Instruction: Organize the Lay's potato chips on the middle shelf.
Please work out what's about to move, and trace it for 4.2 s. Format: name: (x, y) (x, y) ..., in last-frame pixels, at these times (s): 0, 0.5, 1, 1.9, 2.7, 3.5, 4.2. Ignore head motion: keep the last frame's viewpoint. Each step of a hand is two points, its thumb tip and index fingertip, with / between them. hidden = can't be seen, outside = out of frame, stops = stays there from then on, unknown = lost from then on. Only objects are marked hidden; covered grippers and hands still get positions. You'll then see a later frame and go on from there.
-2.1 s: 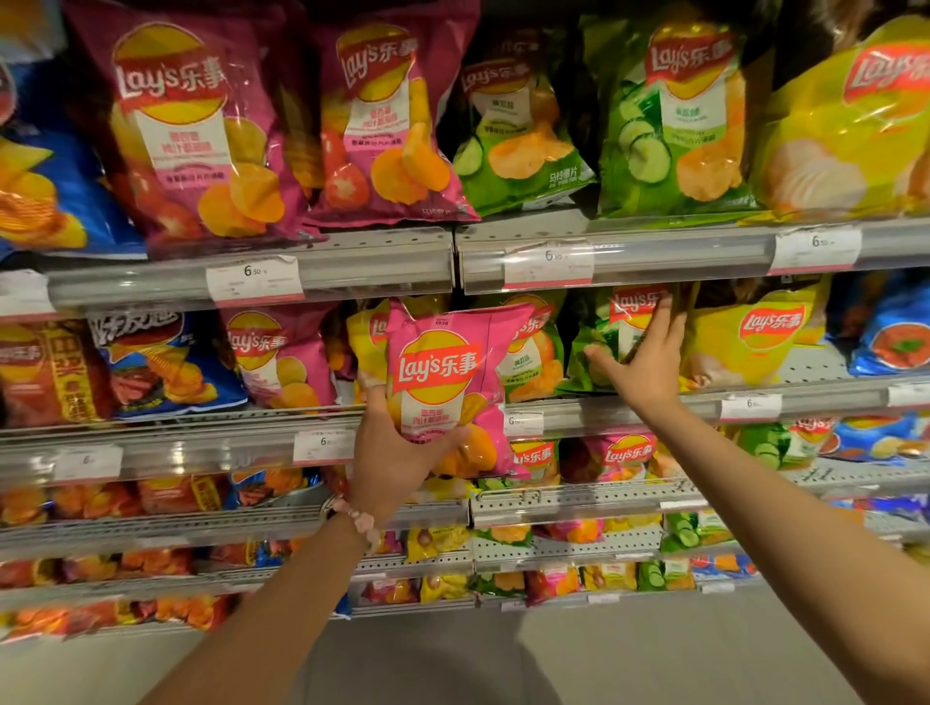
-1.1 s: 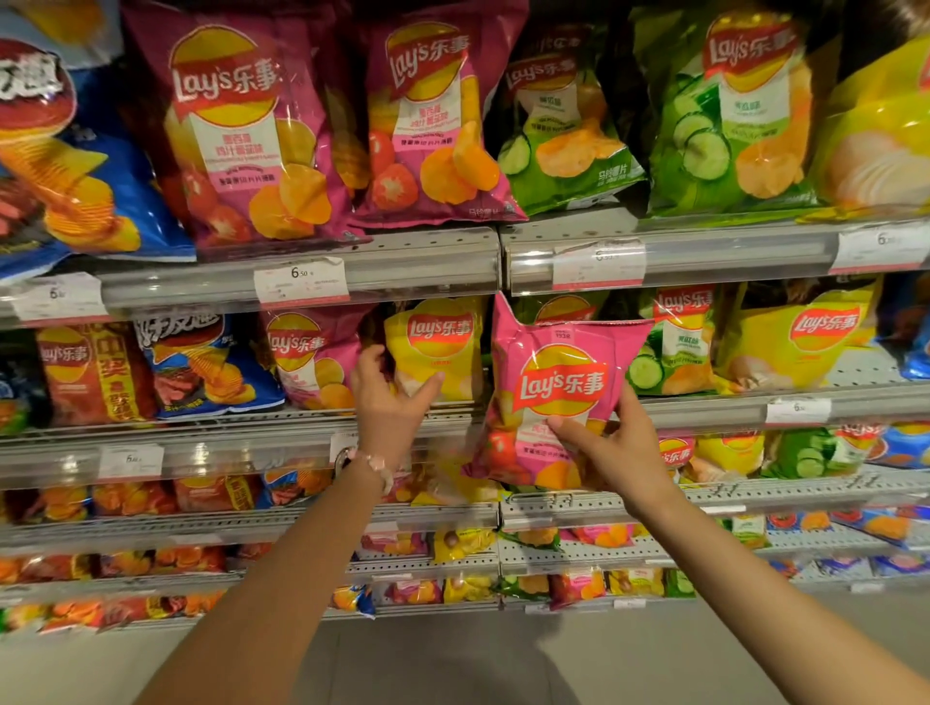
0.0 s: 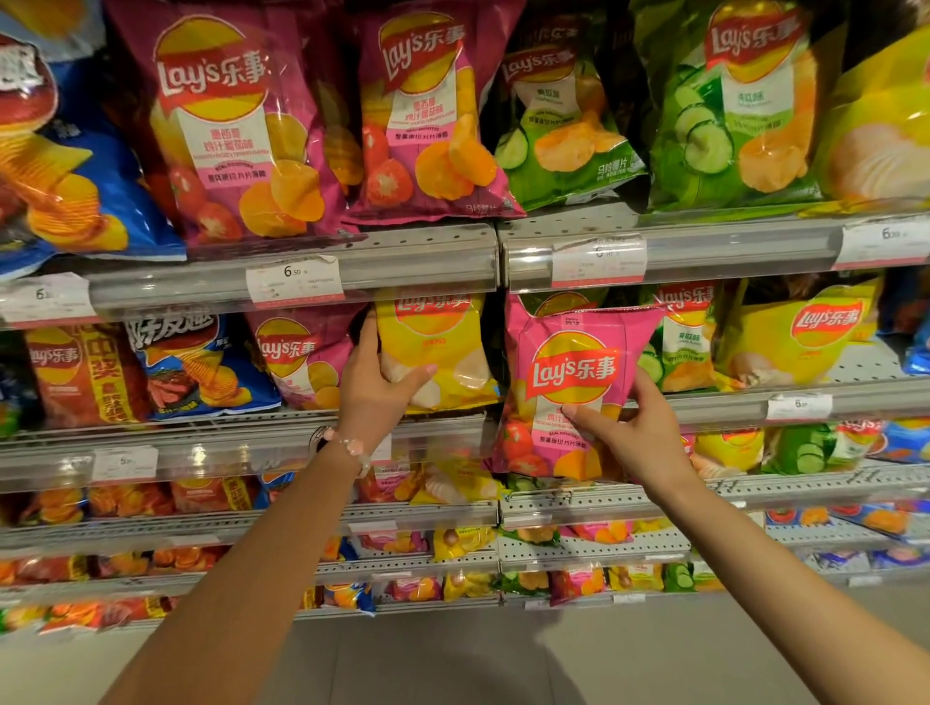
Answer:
pink Lay's chip bag: (571, 390) (534, 393) (440, 358) (438, 344) stops
yellow and black Lay's chip bag: (433, 352) (383, 403) (296, 431) (390, 427) (658, 403) outside (868, 316)
left hand: (438, 365)/(390, 312) (375, 448)/(333, 369) (293, 492)/(241, 418) (386, 489)/(323, 410) (557, 430)/(554, 395) (697, 367)/(737, 343) (679, 415)/(729, 341)
right hand: (564, 409)/(593, 369) (525, 411)/(560, 366) (439, 348)/(486, 317) (408, 436)/(435, 383) (700, 421)/(726, 380) outside outside

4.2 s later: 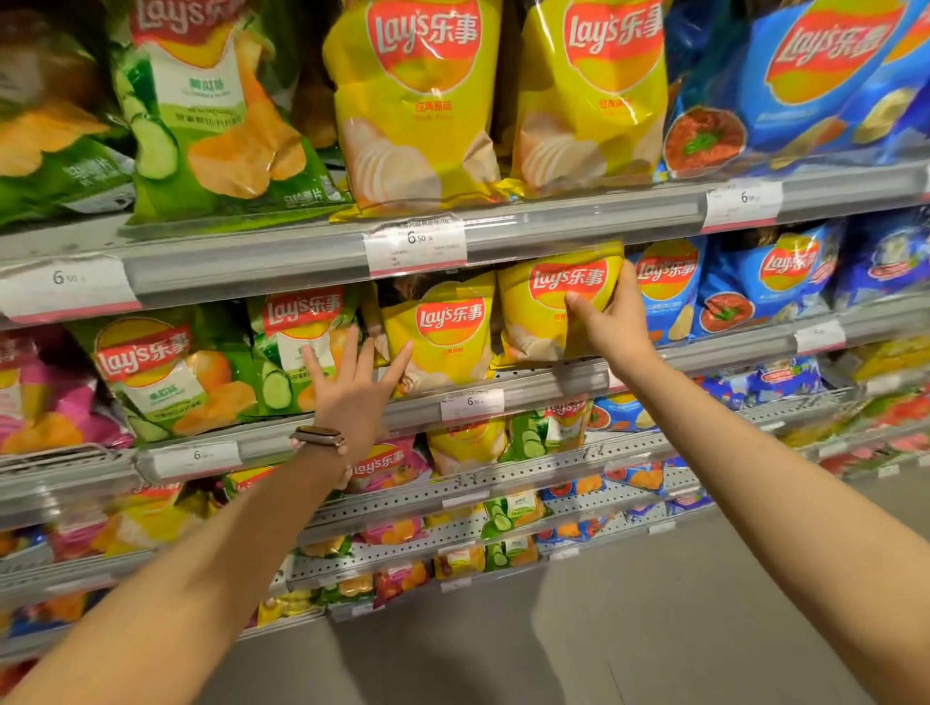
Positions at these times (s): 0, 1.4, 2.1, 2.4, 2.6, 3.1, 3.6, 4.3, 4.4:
green cucumber Lay's chip bag: (548, 429) (548, 429) (551, 419) (553, 419) (553, 420) (550, 452) (517, 483) stops
left hand: (355, 426)/(394, 344) (380, 428)/(409, 376) (409, 444)/(413, 395) (388, 437)/(412, 397) (385, 437)/(413, 397) (387, 487)/(367, 453) (421, 463)/(347, 454) (402, 451)/(338, 444) (400, 449)/(337, 443)
right hand: (567, 292)/(598, 264) (561, 346)/(602, 308) (531, 434)/(589, 401) (529, 427)/(588, 395) (530, 423)/(587, 392) (525, 472)/(578, 432) (491, 517)/(541, 468) stops

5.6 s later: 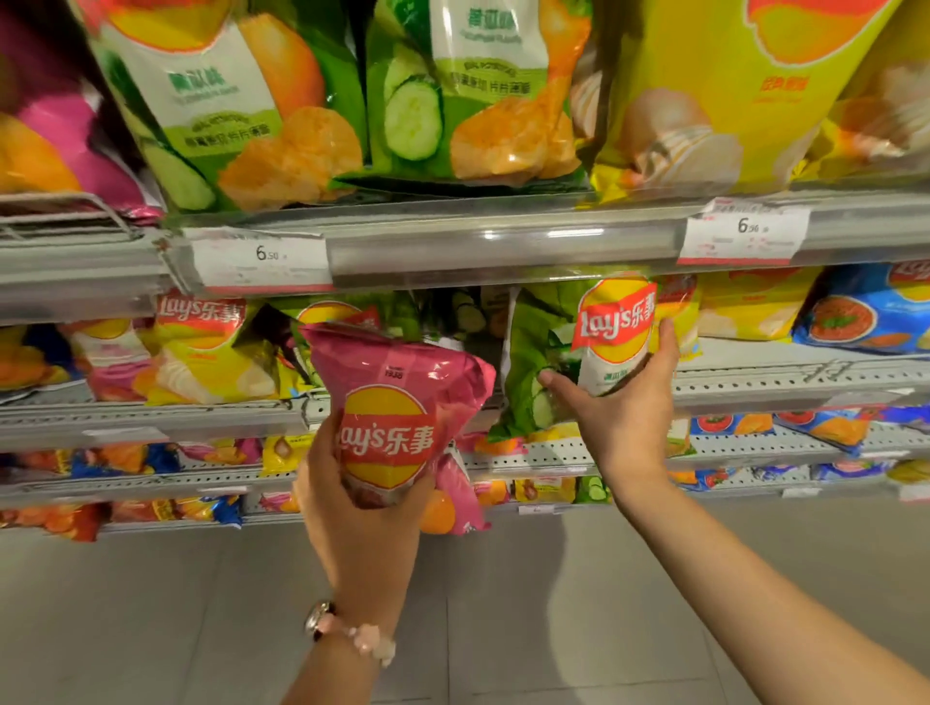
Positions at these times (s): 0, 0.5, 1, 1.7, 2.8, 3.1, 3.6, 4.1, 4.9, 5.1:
green cucumber Lay's chip bag: (584, 349) (496, 319) stops
pink Lay's chip bag: (395, 422) (289, 410) (295, 419) (268, 425) (325, 407) (329, 408) (299, 415) (198, 377) (229, 343) (232, 342)
yellow and black Lay's chip bag: (208, 352) (208, 352) (208, 352) (208, 352) (230, 342) (220, 339) (145, 389) (50, 436) (52, 462) (59, 461)
left hand: (443, 464)/(341, 405) (349, 448)/(239, 397) (338, 459)/(246, 409) (315, 457)/(235, 417) (257, 373)/(167, 306) (226, 360)/(141, 297) (131, 434)/(41, 366) (3, 521)/outside (15, 553)/outside (24, 550)/outside
right hand: (540, 369)/(656, 310) (459, 313)/(541, 292) (471, 328)/(545, 308) (214, 501)/(307, 411) (312, 441)/(355, 401) (317, 439)/(361, 397) (287, 445)/(327, 412) (183, 377)/(234, 348) (221, 318)/(255, 316) (229, 334)/(267, 315)

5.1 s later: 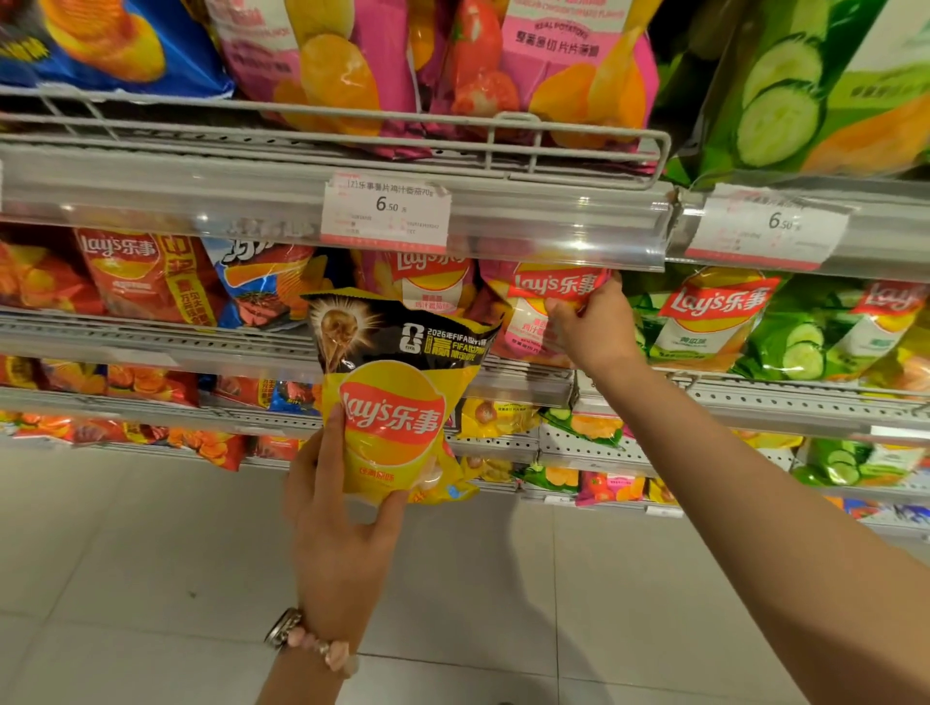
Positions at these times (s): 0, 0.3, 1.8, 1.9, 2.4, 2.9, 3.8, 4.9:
yellow and black Lay's chip bag: (397, 400) (411, 405) outside outside outside outside outside outside
left hand: (407, 485)/(339, 404) (420, 490)/(354, 406) (904, 440)/(907, 387) (847, 430)/(884, 370) (794, 429)/(892, 359) (795, 428)/(880, 337) (795, 431)/(877, 343) (674, 483)/(717, 441)
right hand: (549, 296)/(577, 283) (540, 307)/(584, 289) outside outside outside outside outside (845, 468)/(918, 441)

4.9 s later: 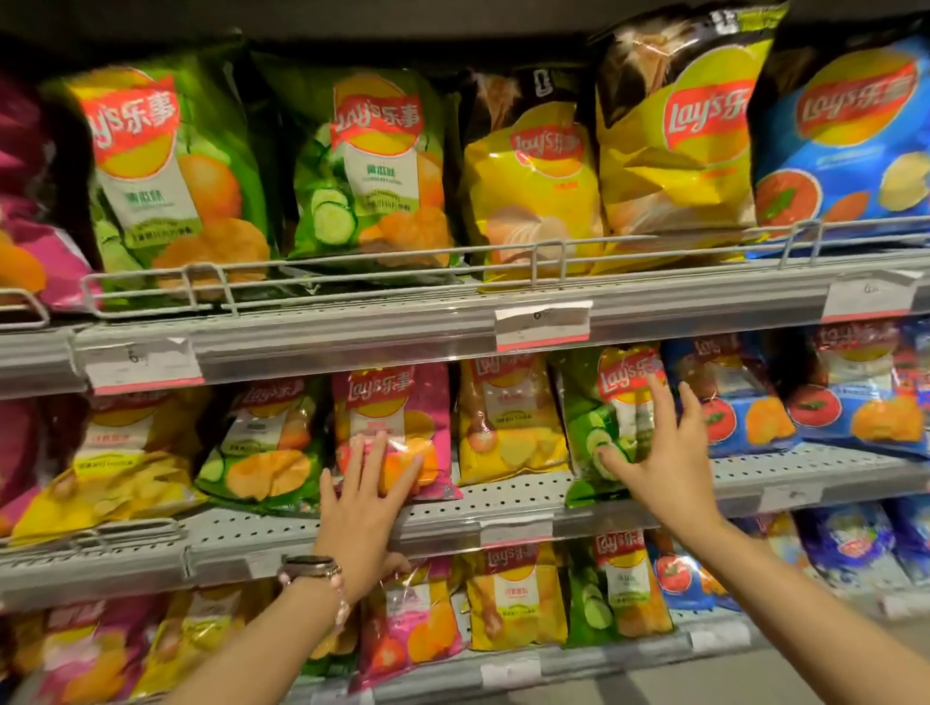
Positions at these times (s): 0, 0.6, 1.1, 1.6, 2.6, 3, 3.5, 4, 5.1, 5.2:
green cucumber Lay's chip bag: (618, 419) (622, 414) (598, 437) (541, 460) (543, 465) (444, 454) (378, 429) (347, 444) stops
pink Lay's chip bag: (395, 429) (395, 429) (395, 429) (395, 429) (386, 439) (219, 493) (65, 530) (105, 542) (230, 508) (229, 508)
left hand: (417, 559)/(414, 445) (407, 549)/(411, 444) (411, 548)/(415, 439) (420, 556)/(411, 441) (410, 470)/(357, 382) (267, 556)/(195, 446) (110, 616)/(39, 491) (153, 624)/(74, 504) (154, 487)/(89, 453) (145, 479)/(87, 451)
right hand: (598, 447)/(646, 379) (595, 442)/(665, 382) (557, 482)/(653, 421) (494, 519)/(593, 449) (489, 512)/(584, 455) (394, 493)/(488, 436) (337, 456)/(424, 407) (235, 492)/(337, 429) (210, 543)/(311, 479) (211, 542)/(312, 479)

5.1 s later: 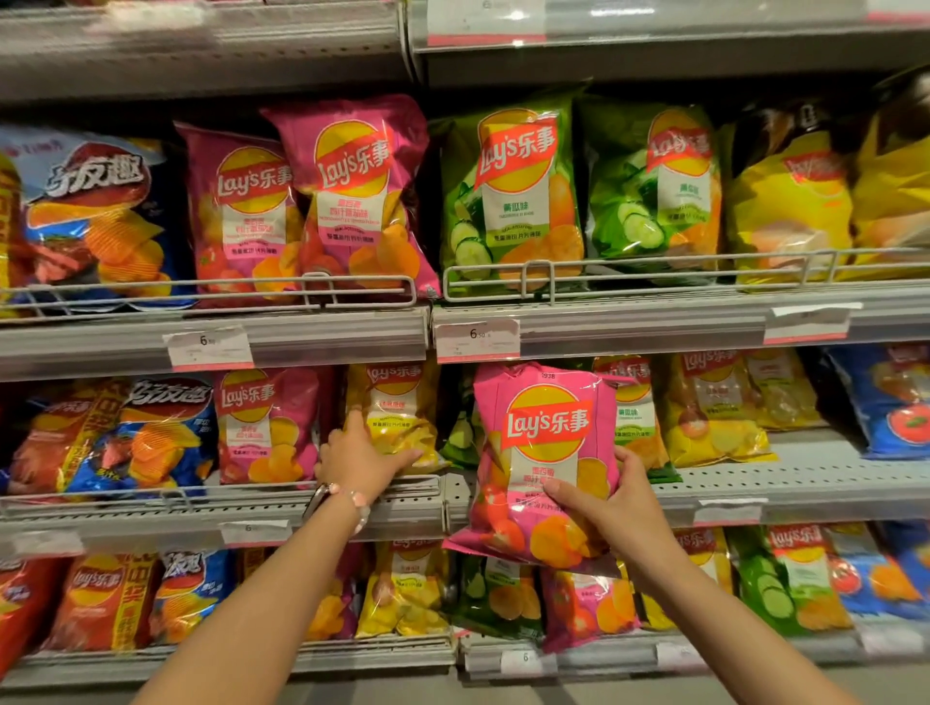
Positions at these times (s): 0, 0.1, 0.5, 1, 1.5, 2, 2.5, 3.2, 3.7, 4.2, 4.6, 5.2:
pink Lay's chip bag: (541, 462) (541, 462) (518, 452) (450, 420) (393, 412) stops
yellow Lay's chip bag: (392, 414) (395, 413) (390, 424) (285, 478) (283, 496) (307, 488) (431, 466) (671, 464) (853, 450) (821, 407) (815, 403) (822, 414)
left hand: (424, 448)/(358, 418) (419, 441)/(360, 416) (402, 459)/(349, 402) (293, 568)/(231, 479) (289, 585)/(223, 495) (321, 575)/(253, 494) (440, 567)/(381, 482) (590, 517)/(568, 443) (579, 520)/(599, 423) (573, 512)/(606, 428) (586, 521)/(610, 428) (620, 535)/(633, 459)
right hand: (544, 487)/(592, 445) (545, 486)/(594, 445) (522, 470)/(565, 431) (454, 407)/(495, 383) (387, 404)/(433, 377) (395, 408)/(433, 378) (392, 519)/(487, 428) (670, 489)/(731, 427) (851, 453)/(918, 433) (823, 409)/(864, 390) (817, 422)/(890, 404) (848, 494)/(910, 472)

